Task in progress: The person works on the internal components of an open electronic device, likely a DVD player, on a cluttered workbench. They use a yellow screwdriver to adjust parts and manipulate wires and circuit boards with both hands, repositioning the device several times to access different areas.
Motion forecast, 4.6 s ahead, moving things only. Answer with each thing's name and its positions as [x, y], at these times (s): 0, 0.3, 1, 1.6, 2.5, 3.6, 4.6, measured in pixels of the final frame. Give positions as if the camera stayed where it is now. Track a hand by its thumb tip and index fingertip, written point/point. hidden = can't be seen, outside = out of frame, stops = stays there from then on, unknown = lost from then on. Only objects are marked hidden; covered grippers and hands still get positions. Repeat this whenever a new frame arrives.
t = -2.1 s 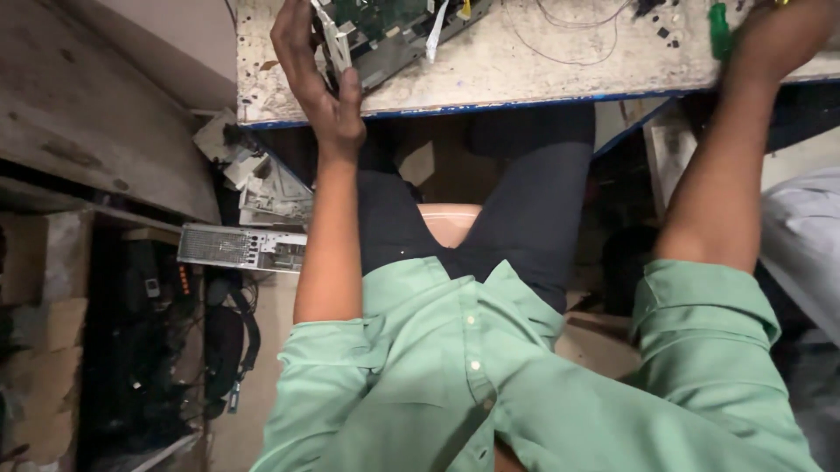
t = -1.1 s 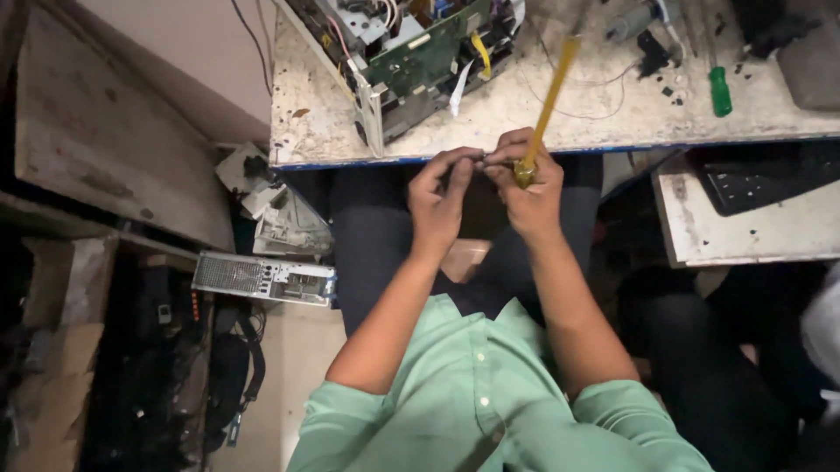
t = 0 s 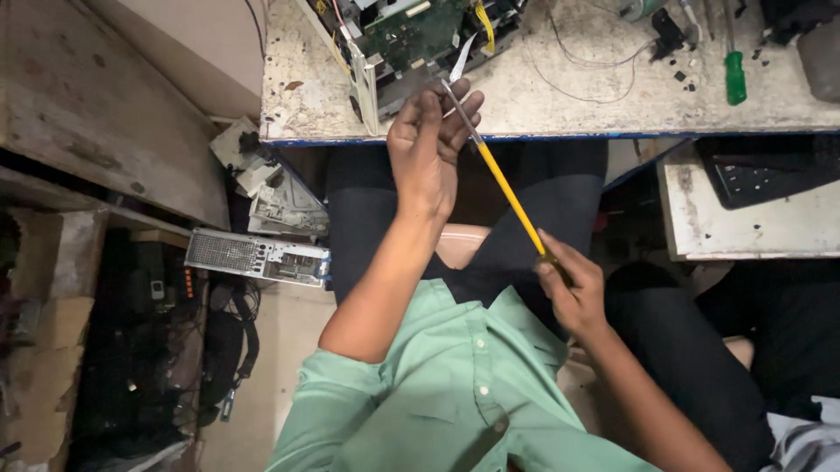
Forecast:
long yellow screwdriver: [512, 199] [520, 197] [534, 188] [538, 174] [545, 168] [545, 168] [536, 165]
left hand: [429, 101]/[444, 94] [436, 83]/[453, 77] [465, 87]/[485, 76] [469, 85]/[488, 72] [491, 103]/[514, 90] [531, 141]/[541, 134] [527, 143]/[537, 134]
right hand: [543, 264]/[541, 232] [550, 263]/[552, 232] [563, 260]/[568, 226] [571, 249]/[571, 211] [578, 240]/[603, 229] [582, 234]/[594, 221] [572, 237]/[579, 215]

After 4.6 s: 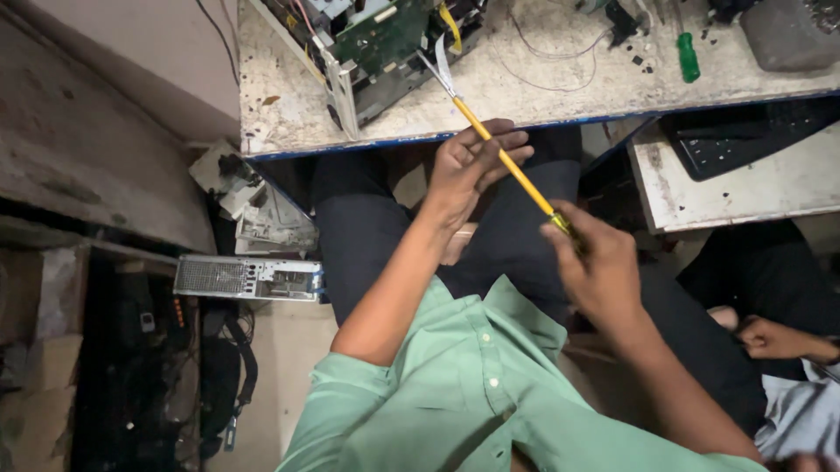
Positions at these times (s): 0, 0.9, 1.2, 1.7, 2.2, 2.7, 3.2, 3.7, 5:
long yellow screwdriver: [508, 163] [773, 62] [754, 55] [770, 25] [531, 40] [548, 15] [479, 184] [495, 186] [507, 181]
left hand: [497, 142]/[505, 133] [281, 86]/[269, 74] [230, 72]/[234, 55] [261, 68]/[263, 55] [443, 132]/[448, 119] [450, 142]/[453, 134] [374, 100]/[382, 87] [363, 91]/[374, 75] [376, 71]/[394, 59]
right hand: [549, 228]/[553, 206] [740, 60]/[771, 55] [740, 56]/[772, 34] [747, 49]/[754, 24] [474, 131]/[503, 101] [464, 134]/[494, 112] [528, 237]/[521, 202] [558, 253]/[550, 221] [565, 256]/[561, 220]

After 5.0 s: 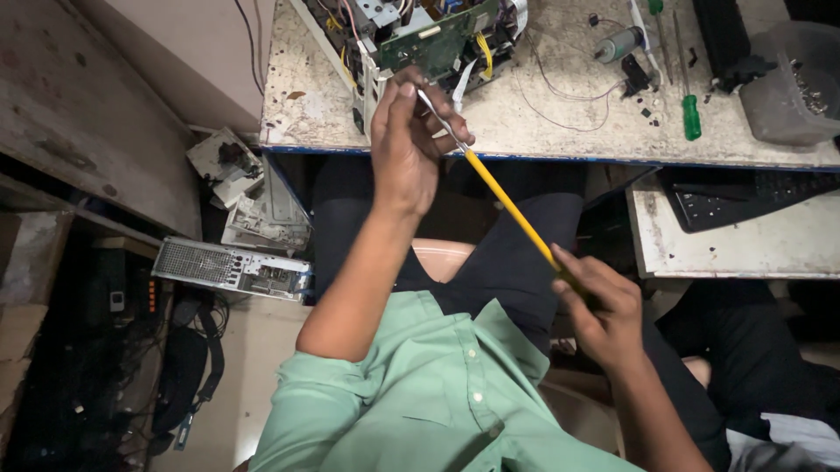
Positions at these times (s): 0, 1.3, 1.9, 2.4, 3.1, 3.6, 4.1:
long yellow screwdriver: [509, 206] [504, 198] [501, 201] [498, 207] [486, 214] [476, 217] [473, 214]
left hand: [406, 85]/[423, 77] [447, 130]/[468, 112] [461, 153]/[474, 141] [466, 164]/[471, 146] [449, 171]/[460, 149] [436, 165]/[453, 147] [437, 162]/[451, 155]
right hand: [556, 283]/[556, 249] [572, 259]/[540, 235] [573, 272]/[551, 234] [560, 276]/[521, 225] [532, 268]/[508, 220] [520, 266]/[494, 234] [512, 291]/[511, 236]

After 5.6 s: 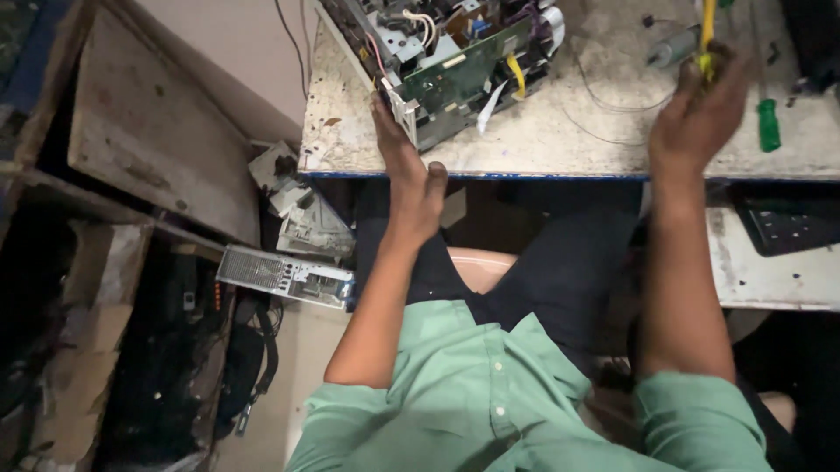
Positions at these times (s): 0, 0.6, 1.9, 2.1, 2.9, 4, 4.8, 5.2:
long yellow screwdriver: [709, 24] [623, 50] [603, 99] stops
open electronic device with green circuit board: [440, 47] [441, 61] [452, 65] [451, 62] [450, 72] [453, 76] [452, 72] [453, 88]
yellow wire bundle: [517, 75] [517, 75] [505, 72] [500, 85] [523, 64] [533, 63] [538, 63] hidden
left hand: [435, 160]/[386, 106] [412, 151]/[377, 110] [381, 76]/[376, 76] [381, 76]/[377, 76] [386, 81]/[384, 77] [390, 81]/[394, 80] [391, 86]/[390, 84] [390, 89]/[392, 87]
right hand: [695, 83]/[713, 55] [643, 92]/[651, 75] [500, 88]/[515, 82] [498, 86]/[510, 68] [517, 96]/[523, 88] [521, 91]/[525, 83] [532, 100]/[539, 92] [527, 99]/[532, 90]

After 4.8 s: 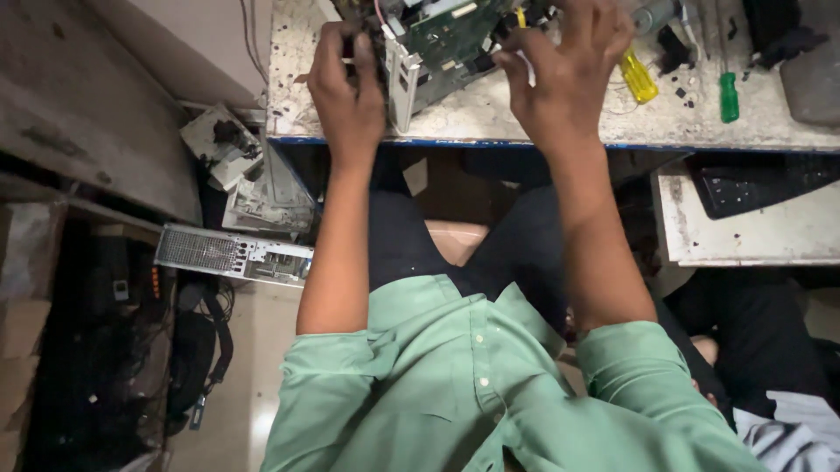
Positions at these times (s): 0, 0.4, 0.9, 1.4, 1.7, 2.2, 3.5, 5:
open electronic device with green circuit board: [440, 21] [442, 39] [439, 48] [438, 39] [437, 44] [442, 45] [427, 5] [429, 15]
white ribbon cable: hidden hidden hidden hidden hidden hidden [491, 78] [445, 81]
yellow wire bundle: [521, 18] hidden hidden hidden hidden [519, 26] [497, 31] [497, 31]
left hand: [363, 37]/[359, 36] [363, 40]/[361, 39] [362, 40]/[362, 32] [359, 41]/[362, 40] [360, 42]/[360, 41] [359, 51]/[358, 53] [346, 38]/[344, 43] [348, 46]/[347, 48]
right hand: [507, 60]/[515, 52] [503, 58]/[510, 49] [497, 54]/[504, 47] [498, 60]/[508, 51] [500, 59]/[504, 52] [495, 65]/[505, 59] [511, 99]/[514, 73] [439, 90]/[452, 84]

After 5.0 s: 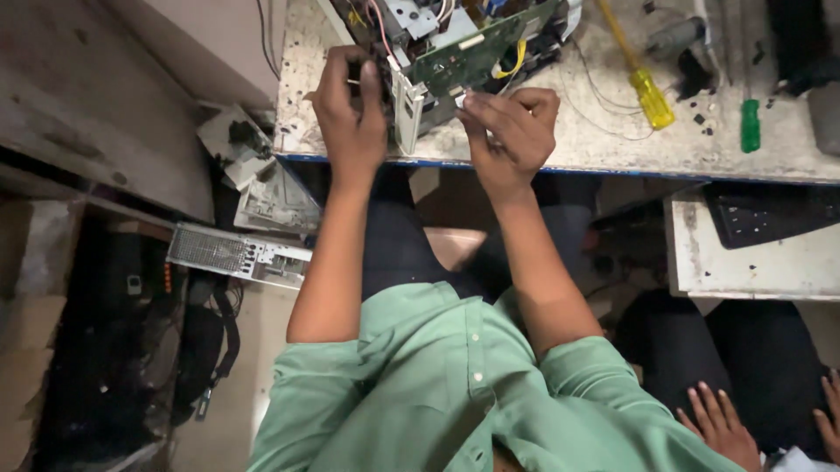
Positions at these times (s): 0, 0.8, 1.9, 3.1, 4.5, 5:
open electronic device with green circuit board: [449, 34] [450, 51] [449, 52] [440, 47] [449, 43] [450, 53]
white ribbon cable: [462, 100] [471, 113] [464, 125] [448, 99] [461, 98] [457, 107]
left hand: [369, 62]/[368, 63] [369, 86]/[368, 83] [369, 96]/[368, 89] [360, 75]/[359, 74] [363, 76]/[361, 60] [361, 86]/[360, 69]
right hand: [456, 108]/[468, 103] [470, 122]/[471, 119] [473, 129]/[469, 127] [456, 110]/[456, 102] [473, 102]/[465, 102] [465, 110]/[458, 112]

